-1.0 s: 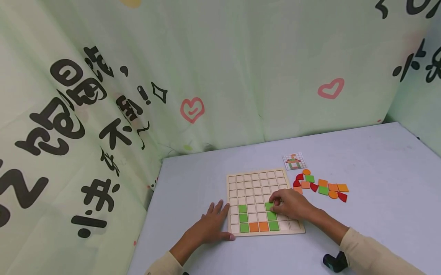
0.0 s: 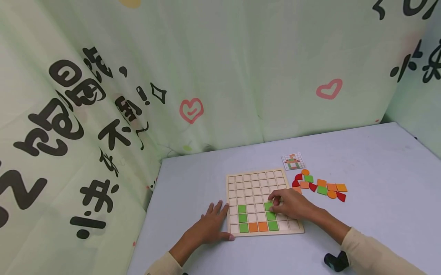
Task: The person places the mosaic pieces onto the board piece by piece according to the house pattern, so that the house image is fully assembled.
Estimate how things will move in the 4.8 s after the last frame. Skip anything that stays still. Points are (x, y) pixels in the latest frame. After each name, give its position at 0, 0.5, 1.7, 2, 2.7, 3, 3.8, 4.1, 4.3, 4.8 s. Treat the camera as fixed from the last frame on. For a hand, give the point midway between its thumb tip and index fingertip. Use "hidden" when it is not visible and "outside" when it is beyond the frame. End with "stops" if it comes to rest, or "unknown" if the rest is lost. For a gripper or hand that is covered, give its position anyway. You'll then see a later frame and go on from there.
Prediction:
red quarter-circle tile: (296, 184) (296, 184) (296, 184) (296, 184) (295, 185) (294, 186) (294, 184) (289, 185) (281, 187) (262, 192)
right hand: (273, 204) (280, 198) (299, 183) (299, 183) (298, 185) (298, 186) (295, 184) (289, 185) (282, 187) (266, 192)

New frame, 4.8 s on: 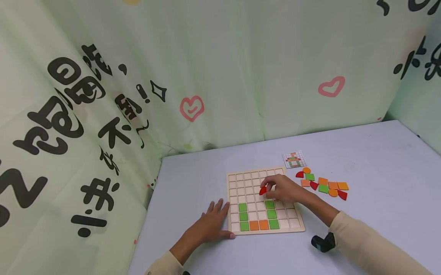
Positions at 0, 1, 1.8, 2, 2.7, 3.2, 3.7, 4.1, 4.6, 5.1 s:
red quarter-circle tile: (263, 190) (240, 196) (233, 200) stops
right hand: (267, 190) (245, 195) (240, 198) (241, 198) (241, 198) (251, 195) (293, 186) (330, 182) (344, 185) (346, 185)

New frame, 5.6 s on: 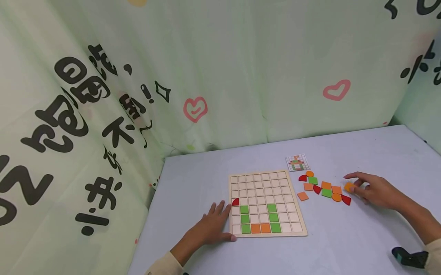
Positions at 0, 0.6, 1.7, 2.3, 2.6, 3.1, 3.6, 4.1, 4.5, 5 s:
yellow-orange square tile: (349, 187) (338, 188) (288, 197) (269, 196) (259, 197) (250, 197) (244, 200) stops
right hand: (349, 185) (337, 187) (292, 196) (273, 195) (264, 195) (255, 196) (250, 199) stops

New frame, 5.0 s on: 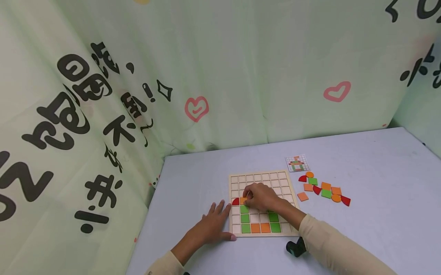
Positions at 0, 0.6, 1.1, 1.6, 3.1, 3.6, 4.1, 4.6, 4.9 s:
salmon-orange square tile: (302, 196) (302, 196) hidden hidden (301, 196) (296, 196) (286, 197) (277, 197) (270, 199)
right hand: (250, 199) (250, 199) (264, 193) (300, 191) (302, 194) (299, 195) (289, 197) (280, 196) (274, 198)

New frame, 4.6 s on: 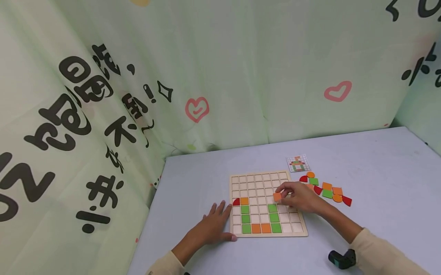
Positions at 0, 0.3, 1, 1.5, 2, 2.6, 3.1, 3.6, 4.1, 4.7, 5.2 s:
salmon-orange square tile: (278, 197) (271, 199) (258, 199) (253, 200) stops
right hand: (281, 196) (275, 198) (263, 198) (259, 199) (258, 199) (259, 198) (274, 192) (303, 185) (311, 185) (311, 187) (307, 185)

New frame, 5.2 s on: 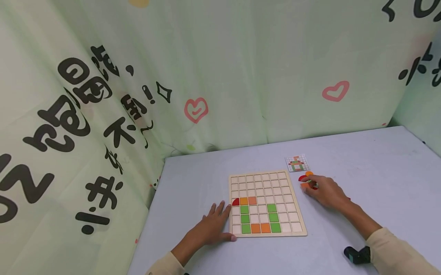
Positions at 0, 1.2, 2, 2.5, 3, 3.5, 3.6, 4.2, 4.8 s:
salmon-orange square tile: (305, 186) (287, 194) (272, 197) (266, 198) (261, 199) stops
right hand: (306, 185) (288, 194) (275, 197) (270, 197) (266, 199) (266, 199) (266, 199) (266, 199) (284, 190)

